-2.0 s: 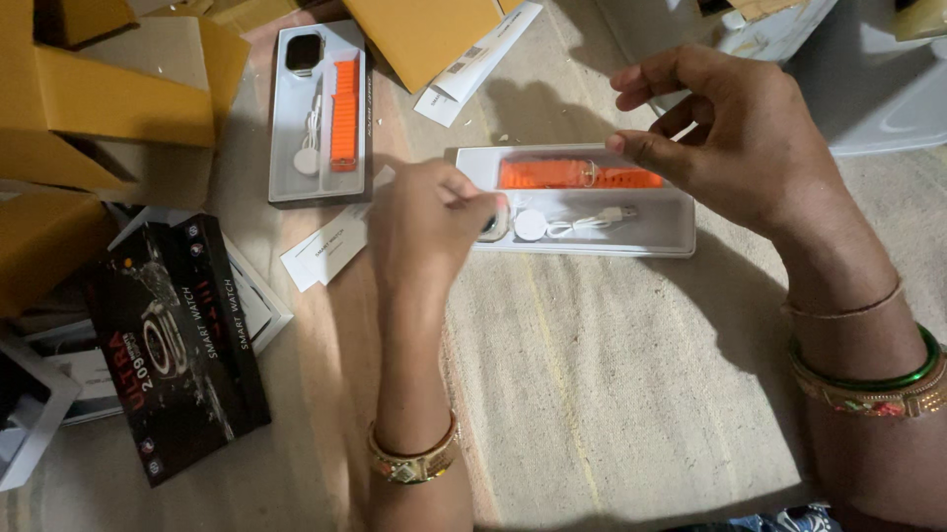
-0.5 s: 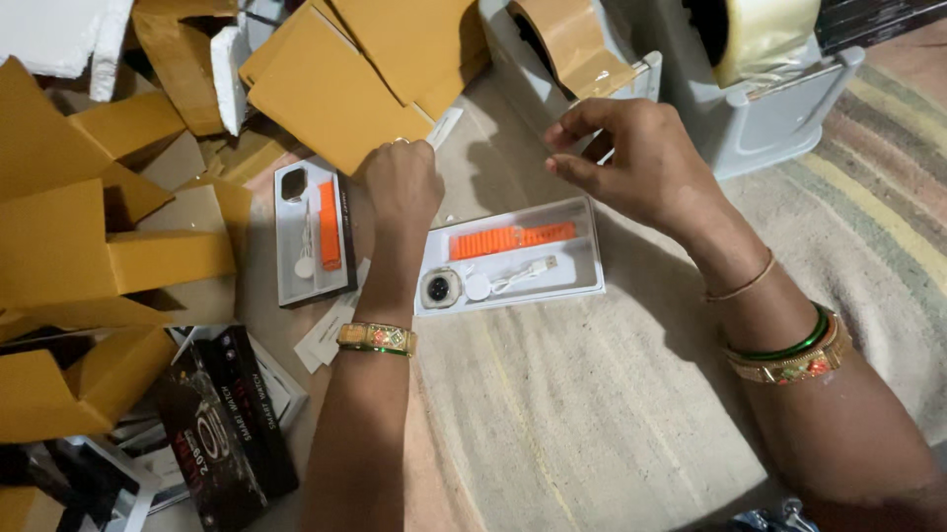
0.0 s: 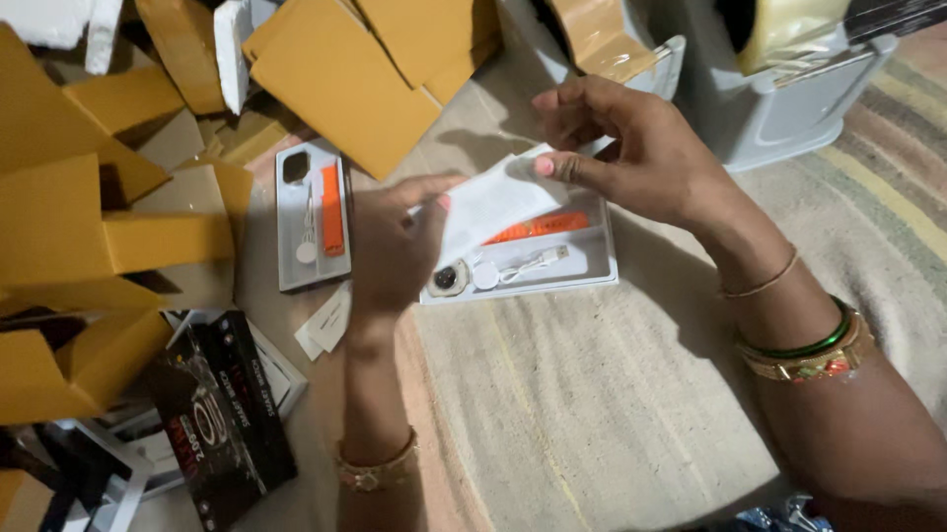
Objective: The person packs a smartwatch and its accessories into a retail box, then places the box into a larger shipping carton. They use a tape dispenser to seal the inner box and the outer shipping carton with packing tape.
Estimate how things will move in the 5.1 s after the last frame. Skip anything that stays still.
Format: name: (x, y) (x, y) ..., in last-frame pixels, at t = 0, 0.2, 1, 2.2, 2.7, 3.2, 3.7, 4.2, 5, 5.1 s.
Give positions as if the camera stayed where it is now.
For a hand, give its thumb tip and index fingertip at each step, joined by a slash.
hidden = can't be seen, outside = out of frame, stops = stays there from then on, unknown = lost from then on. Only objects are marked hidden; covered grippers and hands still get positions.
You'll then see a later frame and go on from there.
black ULTRA smartwatch box lid: (249, 387) (249, 387) (249, 387) (222, 371) (351, 282) (424, 232) (414, 236) (525, 149) (507, 235) (506, 236)
white box tray with orange strap and charger: (521, 254) (521, 254) (521, 254) (521, 254) (521, 254) (521, 254) (521, 254) (521, 254) (511, 283) (511, 285)
white instruction leaflet: (496, 204) (504, 215) (527, 235) (536, 236) (536, 236) (536, 236) (536, 236) (536, 236) hidden hidden
white folded paper leaflet: (482, 195) (485, 205) (374, 197) (380, 209) stops
left hand: (441, 197)/(458, 179) (465, 213)/(469, 187) (437, 208)/(435, 194) (272, 341)/(186, 304) (304, 216)/(347, 183) (348, 203)/(366, 183) (353, 206)/(347, 192) (411, 225)/(404, 206) (439, 237)/(446, 266) (445, 237)/(448, 264)
right hand: (541, 171)/(541, 111) (554, 184)/(547, 152) (585, 209)/(594, 189) (611, 132)/(622, 130) (570, 175)/(575, 172) (529, 271)/(504, 231) (596, 172)/(482, 245) (609, 249)/(560, 107) (585, 291)/(528, 173) (581, 294)/(527, 175)

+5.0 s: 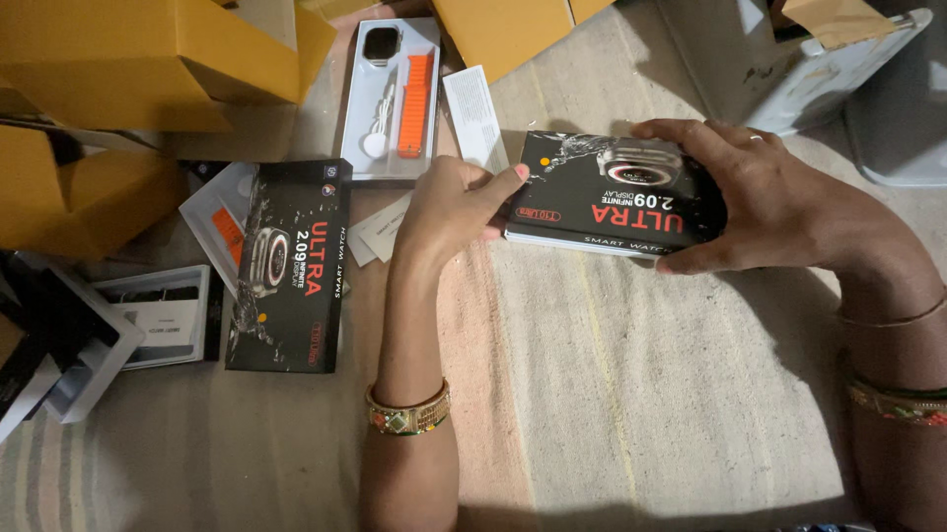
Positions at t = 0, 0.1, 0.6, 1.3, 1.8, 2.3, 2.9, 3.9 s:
black ULTRA smartwatch box lid: (614, 189) (613, 190) (614, 197) (623, 206) (627, 234) stops
small strip of clear tape: hidden hidden hidden hidden hidden hidden outside (626, 127)
left hand: (524, 172)/(513, 207) (530, 174)/(516, 206) (526, 202)/(514, 199) (528, 235)/(515, 211) (503, 165)/(480, 167) (884, 49)/outside (915, 55)/outside (593, 271)/(570, 229)
right hand: (665, 273)/(646, 130) (661, 274)/(646, 131) (679, 271)/(630, 159) (685, 282)/(640, 180) (736, 237)/(737, 157) outside outside (665, 150)/(659, 139)

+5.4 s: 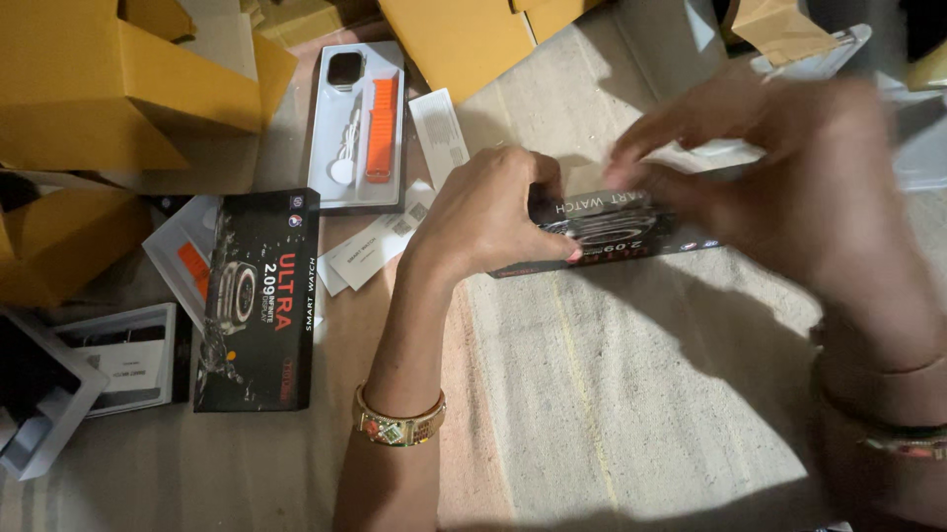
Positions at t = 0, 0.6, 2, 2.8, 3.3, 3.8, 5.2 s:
black ULTRA smartwatch box lid: (610, 225) (616, 224) (593, 166) (555, 205) (545, 203) stops
left hand: (567, 257)/(543, 212) (566, 258)/(539, 223) (525, 152)/(532, 158) (516, 182)/(525, 167) (506, 186)/(472, 160) (823, 133)/outside (830, 57)/outside
right hand: (625, 180)/(634, 158) (677, 212)/(656, 184) (641, 136)/(648, 137) (603, 201)/(623, 203) (875, 45)/(889, 32) (921, 77)/(933, 93) outside

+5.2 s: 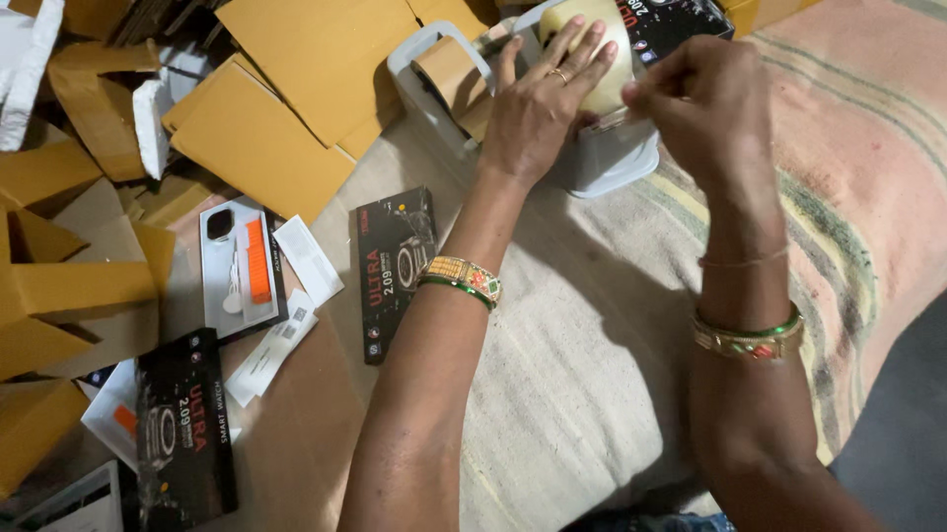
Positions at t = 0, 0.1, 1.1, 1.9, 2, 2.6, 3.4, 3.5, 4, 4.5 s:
black ULTRA smartwatch box lid: (397, 273) (397, 273) (397, 273) (408, 270) (402, 265) (389, 284) (384, 287) (390, 292) (394, 278) (386, 286)
clear packing tape roll: (586, 52) (588, 50) (586, 58) (569, 69) stops
small strip of clear tape: (616, 112) (624, 128) (661, 177) (552, 195) (495, 221) (390, 274) (383, 279) (387, 277) (404, 269) hidden
left hand: (573, 99)/(612, 51) (589, 113)/(616, 70) (523, 122)/(576, 65) (407, 288)/(395, 263) (396, 286)/(378, 255) (400, 308)/(389, 281) (399, 308)/(366, 259) (398, 307)/(364, 259) (400, 311)/(380, 274) (395, 314)/(367, 267)
right hand: (642, 86)/(648, 89) (654, 118)/(652, 132) (681, 169)/(701, 168) (574, 193)/(572, 178) (517, 217)/(513, 200) (394, 260)/(405, 253) (390, 268)/(390, 256) (396, 293)/(381, 278) (437, 271)/(422, 261) (411, 288)/(389, 287)

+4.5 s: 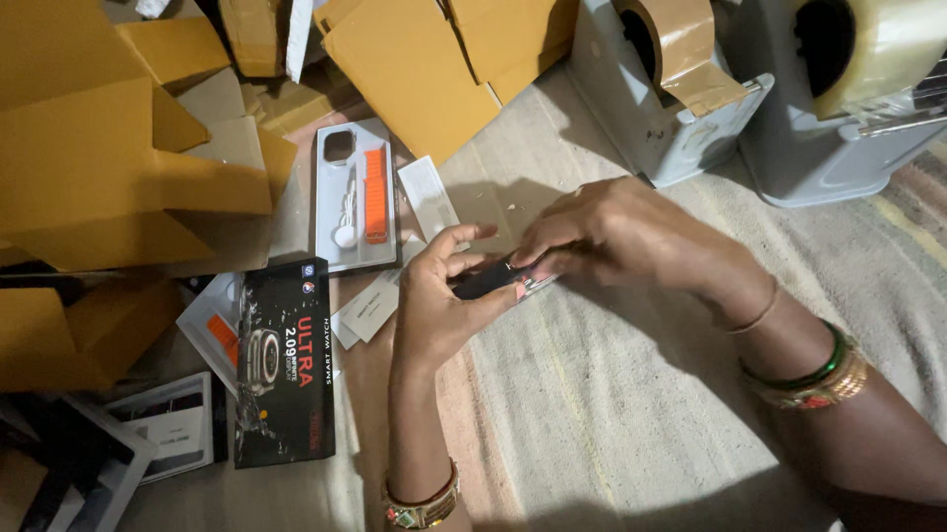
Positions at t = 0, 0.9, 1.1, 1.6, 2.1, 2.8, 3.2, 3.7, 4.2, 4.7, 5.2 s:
black ULTRA smartwatch box lid: (533, 259) (520, 216) (548, 238) (539, 230) (535, 233) (545, 219) (552, 208) (564, 243) (566, 244) (563, 247) (518, 208)
left hand: (521, 288)/(495, 229) (467, 227)/(477, 217) (483, 230)/(494, 219) (501, 232)/(512, 236) (497, 223)/(514, 240) (518, 227)/(527, 258) (535, 252)/(544, 263) (546, 311)/(541, 268) (553, 298)/(547, 267) (452, 227)/(542, 262) (505, 269)/(488, 232)
right hand: (551, 265)/(529, 259) (564, 200)/(557, 169) (547, 194)/(538, 189) (551, 175)/(547, 202) (549, 179)/(555, 214) (560, 162)/(557, 199) (577, 151)/(560, 187) (499, 272)/(464, 221) (504, 198)/(503, 139) (497, 260)/(493, 193) (579, 151)/(566, 112)

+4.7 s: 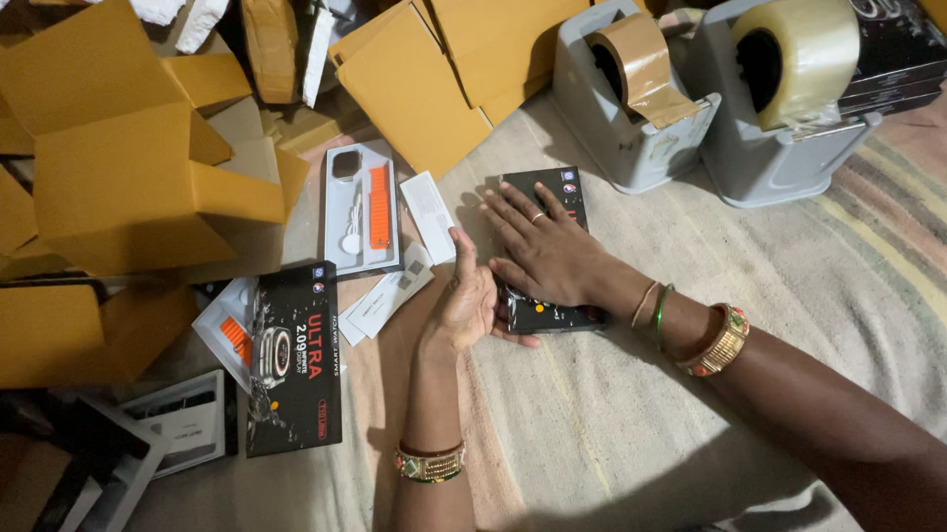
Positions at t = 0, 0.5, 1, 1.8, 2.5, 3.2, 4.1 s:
black ULTRA smartwatch box lid: (550, 251) (509, 213) (561, 246) (563, 242) (541, 247) (508, 247) (546, 230)
left hand: (449, 234)/(533, 269) (498, 271)/(482, 238) (573, 341)/(480, 220) (591, 331)/(492, 227) (483, 246)/(513, 241) (502, 254)/(492, 235) (591, 305)/(468, 223)
right hand: (491, 266)/(486, 205) (559, 161)/(548, 129) (503, 260)/(497, 203) (504, 252)/(500, 194) (595, 130)/(582, 107) (547, 170)/(540, 147) (508, 260)/(488, 207)

